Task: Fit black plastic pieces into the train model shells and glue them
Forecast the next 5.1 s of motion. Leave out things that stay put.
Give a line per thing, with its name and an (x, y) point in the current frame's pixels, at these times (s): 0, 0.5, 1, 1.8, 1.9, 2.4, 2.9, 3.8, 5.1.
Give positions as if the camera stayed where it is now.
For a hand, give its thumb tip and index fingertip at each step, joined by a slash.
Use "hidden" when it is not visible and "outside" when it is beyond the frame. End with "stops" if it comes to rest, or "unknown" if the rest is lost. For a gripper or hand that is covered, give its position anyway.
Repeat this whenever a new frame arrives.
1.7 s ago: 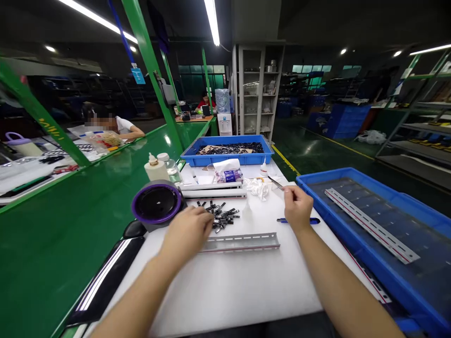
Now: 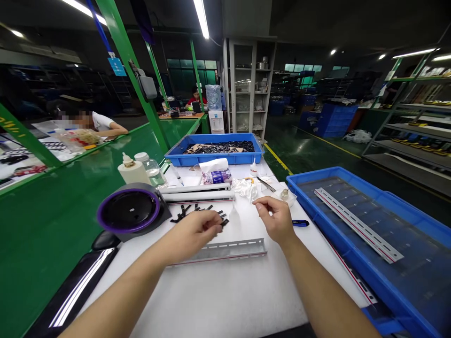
black plastic strip: hidden (231, 225) (231, 228) (232, 225) (233, 226) (230, 223) (232, 224) (243, 239) (255, 209)
left hand: (219, 225)/(215, 233) (228, 227)/(226, 236) (228, 232)/(226, 243) (231, 230)/(230, 240) (231, 230)/(230, 240) (227, 228)/(228, 233) (230, 230)/(230, 237) (235, 242)/(241, 248) (240, 242)/(239, 242)
right hand: (257, 206)/(252, 208) (237, 228)/(234, 223) (236, 229)/(240, 230) (240, 227)/(230, 223) (241, 226)/(231, 224) (239, 222)/(235, 221) (239, 225)/(234, 223) (247, 233)/(246, 235) (255, 207)/(258, 211)

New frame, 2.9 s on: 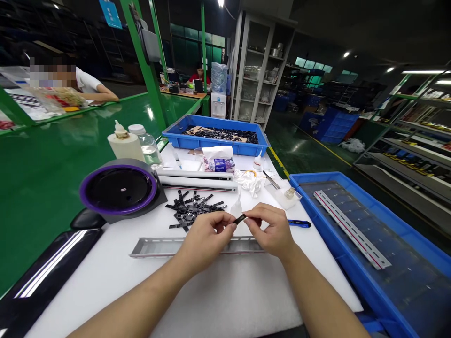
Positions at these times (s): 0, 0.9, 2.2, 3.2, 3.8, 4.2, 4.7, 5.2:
black plastic strip: (240, 219) (253, 237) (265, 206) (242, 215) (246, 221) (252, 229) (246, 216) (244, 225)
left hand: (238, 224)/(236, 232) (245, 240)/(252, 246) (252, 240)/(247, 239) (240, 218)/(234, 219) (244, 224)/(245, 231) (247, 233)/(252, 237) (214, 213)/(212, 213) (237, 228)/(245, 213)
right hand: (247, 220)/(242, 218) (260, 231)/(256, 232) (266, 203)/(267, 208) (250, 217)/(247, 213) (251, 216)/(252, 220) (254, 221)/(255, 226) (248, 215)/(247, 220) (246, 218)/(247, 225)

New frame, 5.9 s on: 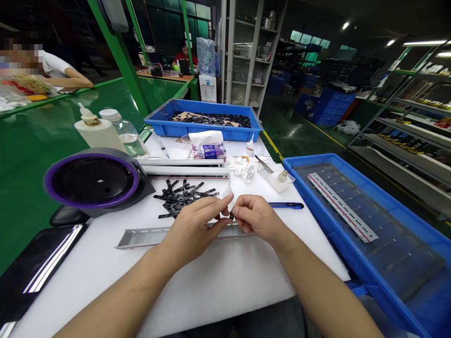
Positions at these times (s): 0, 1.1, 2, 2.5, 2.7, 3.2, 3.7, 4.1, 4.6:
white train shell with red stripe: (185, 236) (185, 236) (185, 236) (185, 236) (185, 236) (185, 236) (186, 237) (113, 272) (109, 277)
black plastic strip: (231, 216) (230, 214) (232, 208) (248, 200) (239, 201) (236, 203) (256, 194) (222, 231) (208, 232)
left hand: (226, 216)/(239, 199) (225, 211)/(236, 200) (228, 209)/(228, 193) (225, 210)/(232, 199) (230, 211)/(235, 207) (227, 211)/(234, 215) (227, 233)/(239, 222) (185, 244)/(198, 228) (177, 250)/(190, 233)
right hand: (231, 212)/(236, 216) (231, 211)/(234, 216) (233, 206)/(236, 211) (248, 194)/(251, 199) (244, 195)/(246, 200) (241, 197)/(243, 202) (259, 191)/(259, 193) (228, 229)/(224, 235) (216, 236)/(211, 241)

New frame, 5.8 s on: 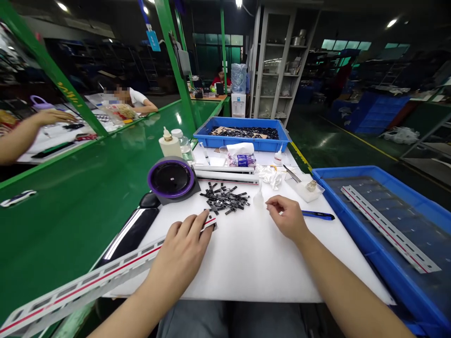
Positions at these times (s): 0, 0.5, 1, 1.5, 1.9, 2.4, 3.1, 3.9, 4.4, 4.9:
white train shell with red stripe: (122, 273) (126, 265) (140, 261) (144, 259) (147, 257) (147, 252) (136, 260) stops
black plastic strip: (214, 226) (209, 231) (210, 230) (210, 225) (208, 222) (208, 219) (212, 232) stops
small translucent glue bottle: (259, 198) (259, 198) (259, 198) (259, 198) (260, 197) (261, 191) (261, 193) (237, 214) stops
left hand: (196, 239)/(209, 230) (189, 241)/(205, 234) (199, 241)/(209, 231) (196, 234)/(208, 226) (200, 230)/(208, 223) (203, 225)/(208, 222) (202, 239)/(210, 234) (205, 237)/(214, 233) stops
right hand: (269, 208)/(267, 208) (269, 188)/(274, 170) (266, 196)/(267, 173) (262, 200)/(262, 179) (262, 204)/(258, 188) (259, 197)/(256, 186) (263, 193)/(259, 188) (231, 213)/(228, 217) (226, 213)/(226, 219) (226, 213)/(225, 220)

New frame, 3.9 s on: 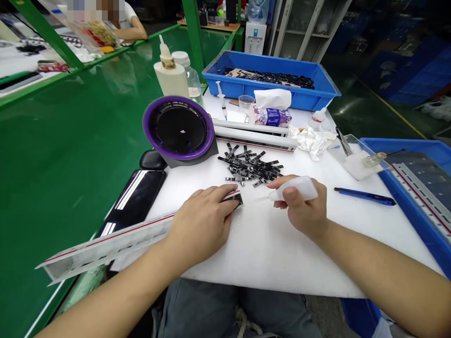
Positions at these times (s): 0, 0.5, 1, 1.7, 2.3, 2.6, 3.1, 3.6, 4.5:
small translucent glue bottle: (295, 191) (288, 189) (286, 189) (286, 189) (286, 188) (287, 189) (288, 188) (321, 162) (295, 156)
right hand: (283, 188)/(269, 191) (273, 186)/(264, 192) (271, 186)/(262, 193) (270, 186)/(263, 194) (272, 184)/(265, 193) (272, 184)/(267, 196) (273, 184)/(267, 194) (324, 150)/(292, 163) (294, 160)/(294, 154)

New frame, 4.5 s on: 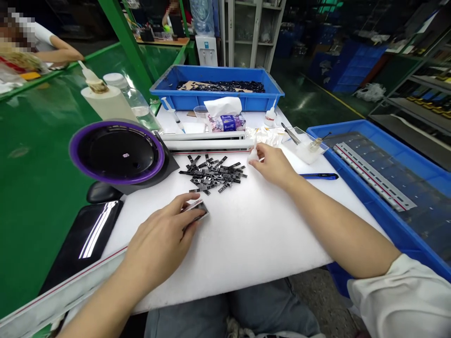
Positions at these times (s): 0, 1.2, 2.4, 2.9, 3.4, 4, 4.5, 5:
white train shell with red stripe: (97, 277) (99, 277) (79, 291) (113, 264) (100, 265) (87, 270) (91, 268) (114, 282)
black plastic strip: (203, 210) (202, 211) (203, 213) (203, 210) (204, 211) (202, 206) (203, 208) (219, 216)
thin metal needle: hidden hidden (260, 162) (332, 132) (298, 126) hidden hidden hidden
left hand: (199, 219)/(204, 214) (197, 219)/(205, 217) (194, 223)/(205, 220) (200, 219)/(205, 216) (197, 223)/(205, 219) (197, 216)/(205, 212) (196, 219)/(206, 215) (213, 224)/(218, 214)

